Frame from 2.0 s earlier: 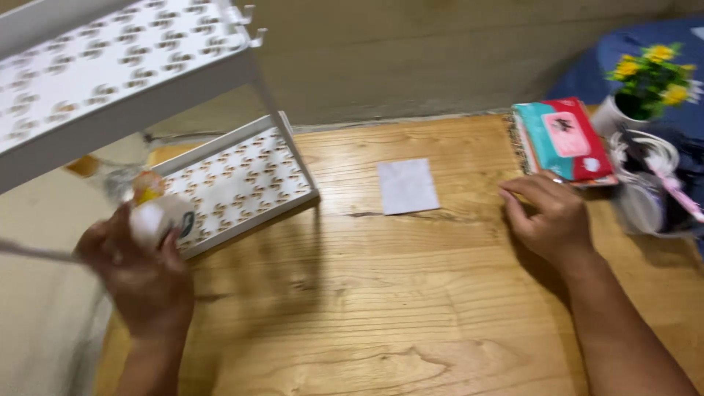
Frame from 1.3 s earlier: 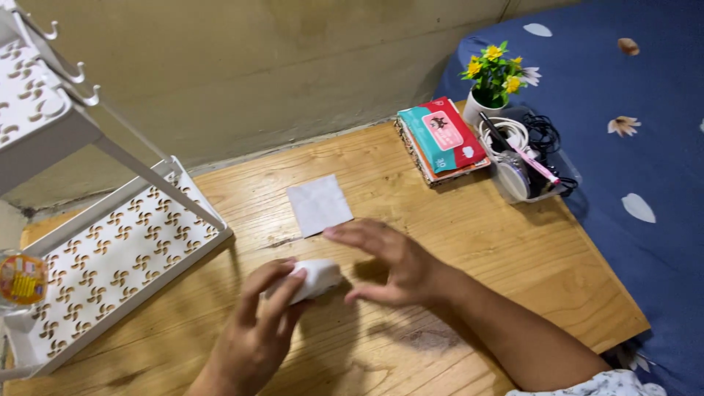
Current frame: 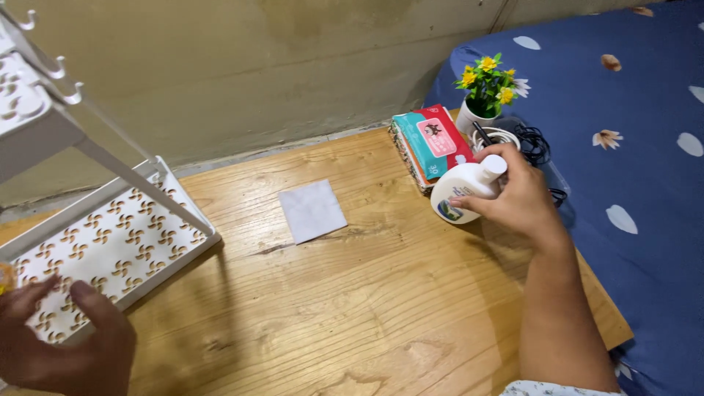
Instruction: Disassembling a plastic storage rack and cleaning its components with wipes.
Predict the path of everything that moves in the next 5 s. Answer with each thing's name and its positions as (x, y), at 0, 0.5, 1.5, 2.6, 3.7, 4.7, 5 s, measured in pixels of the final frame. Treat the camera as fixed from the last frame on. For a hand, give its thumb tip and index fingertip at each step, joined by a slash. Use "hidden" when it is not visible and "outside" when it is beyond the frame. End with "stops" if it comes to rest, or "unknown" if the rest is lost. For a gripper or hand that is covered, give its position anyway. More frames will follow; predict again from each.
clear spray bottle with orange nozzle: (5, 277) (5, 277) outside (313, 292) (548, 205) (522, 181) (522, 181)
left hand: (92, 302)/(78, 292) (4, 283)/outside outside (322, 311)/(302, 269) (270, 287)/(261, 266) (222, 298)/(210, 280) (212, 292)/(200, 275)
right hand: (455, 202)/(481, 160) (449, 205)/(457, 198) (359, 247)/(353, 235) (333, 323)/(316, 261) (516, 226)/(557, 208) (514, 213)/(540, 185) (512, 228)/(524, 216)

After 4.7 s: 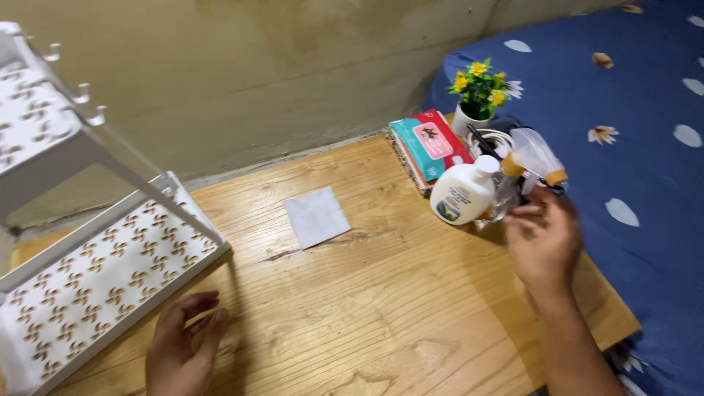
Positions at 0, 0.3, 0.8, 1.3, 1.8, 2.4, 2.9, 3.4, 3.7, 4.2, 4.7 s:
white square wipe: (317, 217) (317, 217) (317, 217) (338, 218) (370, 220) (400, 221) (396, 237) stops
white perforated tray with side hooks: (28, 121) (28, 121) (28, 121) outside outside (175, 139) (236, 128) (238, 127) (238, 130) (242, 129) (239, 124)
white perforated tray with four poles: (104, 284) (104, 284) (104, 284) (120, 283) (151, 269) (249, 243) (281, 241) (276, 244) (276, 249) stops
left hand: (222, 315)/(210, 299) (211, 310)/(199, 294) (46, 351)/(32, 351) outside outside outside (0, 279)/(29, 237) (7, 277)/outside outside (0, 273)/(3, 199) (78, 244)/outside
right hand: (508, 217)/(531, 188) (502, 233)/(512, 221) (333, 266)/(318, 237) (339, 268)/(331, 227) (362, 272)/(363, 226) (411, 243)/(402, 215) (453, 142)/(448, 78) (404, 150)/(399, 126) (411, 167)/(410, 140) (409, 175)/(411, 131) (468, 156)/(429, 65)

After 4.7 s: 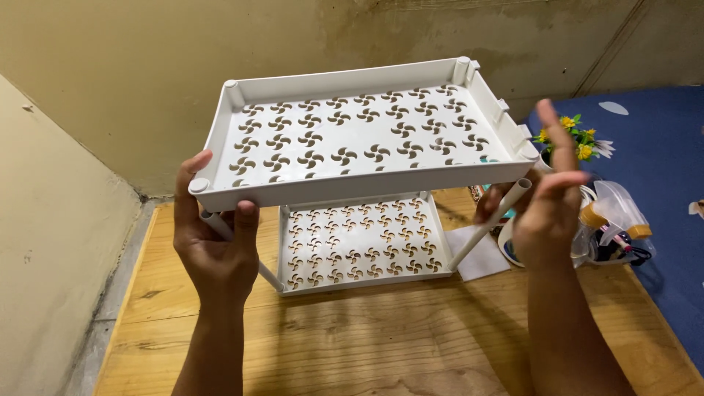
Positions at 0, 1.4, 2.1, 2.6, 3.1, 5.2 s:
white perforated tray with four poles: (363, 242) (363, 242) (363, 242) (357, 246) (362, 240) (308, 246)
left hand: (250, 199)/(204, 156) (246, 197)/(205, 156) (173, 170)/(197, 147) (220, 131)/(209, 109) (239, 175)/(227, 156) (316, 292)/(320, 267)
right hand: (576, 180)/(542, 105) (492, 53)/(448, 68) (569, 137)/(524, 122) (543, 121)/(503, 103) (545, 115)/(507, 115) unknown

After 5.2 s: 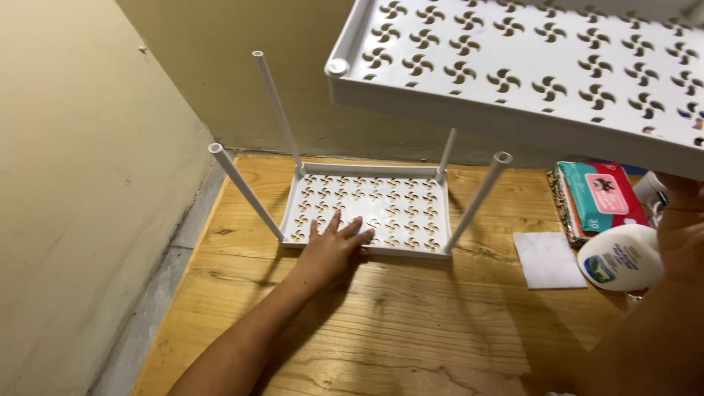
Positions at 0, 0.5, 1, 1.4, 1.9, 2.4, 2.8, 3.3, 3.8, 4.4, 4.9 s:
white square wipe: (549, 261) (549, 261) (549, 261) (549, 261) (549, 261) (549, 261) (549, 261) (573, 269) (555, 280) (480, 298) (469, 287)
white perforated tray with side hooks: hidden hidden hidden (457, 268) (447, 273) (442, 290) (440, 294) (444, 300) (452, 303) (447, 307) (446, 307)
white perforated tray with four poles: (368, 209) (289, 191) (280, 188) (267, 191) stops
left hand: (369, 256)/(376, 232) (289, 230)/(298, 215) (277, 230)/(286, 206) (319, 268)/(314, 265) (349, 286)/(344, 261) (349, 310)/(344, 248) (355, 312)/(345, 249) (356, 315)/(342, 247) (367, 316)/(349, 252) (355, 277)/(347, 246) (352, 276)/(345, 242)

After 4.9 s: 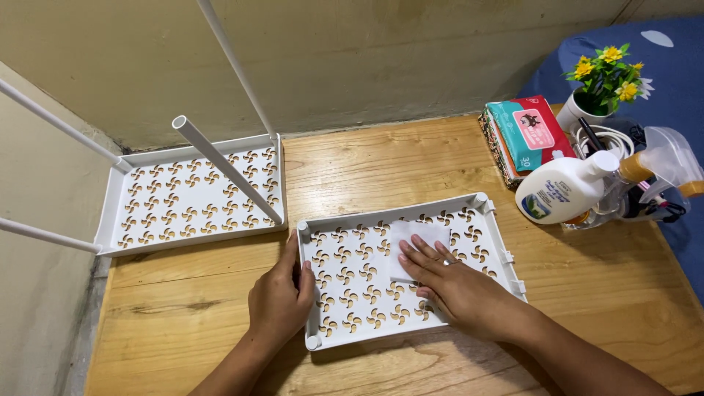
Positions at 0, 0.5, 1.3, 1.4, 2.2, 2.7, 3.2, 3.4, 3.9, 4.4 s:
white square wipe: (418, 250) (411, 250) (341, 255) (346, 252) (328, 271) (410, 251) (407, 264) (456, 245) (340, 266) (402, 260)
right hand: (418, 291)/(401, 257) (415, 282)/(402, 245) (333, 284)/(328, 244) (337, 281)/(330, 241) (331, 295)/(318, 261) (396, 288)/(398, 239) (390, 322)/(395, 249) (416, 302)/(436, 235) (321, 340)/(328, 262) (382, 320)/(385, 251)

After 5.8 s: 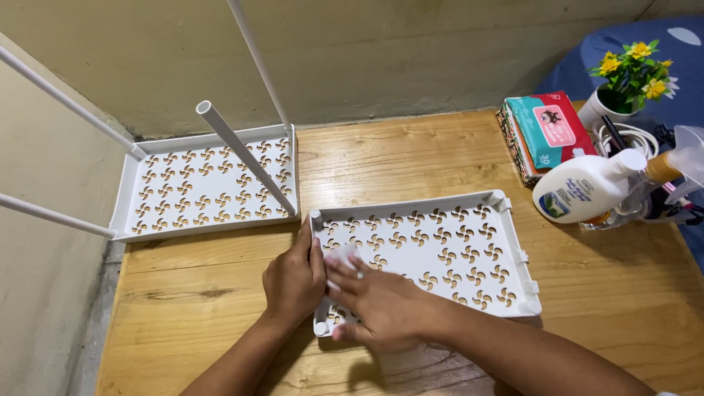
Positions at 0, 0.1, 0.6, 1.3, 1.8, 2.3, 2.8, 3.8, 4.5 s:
white square wipe: (343, 262) (344, 281) (329, 235) (342, 235) (442, 219) (408, 227) (477, 215) (460, 231) (346, 267)
right hand: (330, 334)/(326, 271) (342, 352)/(326, 303) (320, 294)/(322, 233) (323, 310)/(324, 240) (408, 272)/(417, 214) (363, 289)/(396, 218) (418, 265)/(452, 205) (406, 292)/(439, 225) (320, 355)/(332, 276)

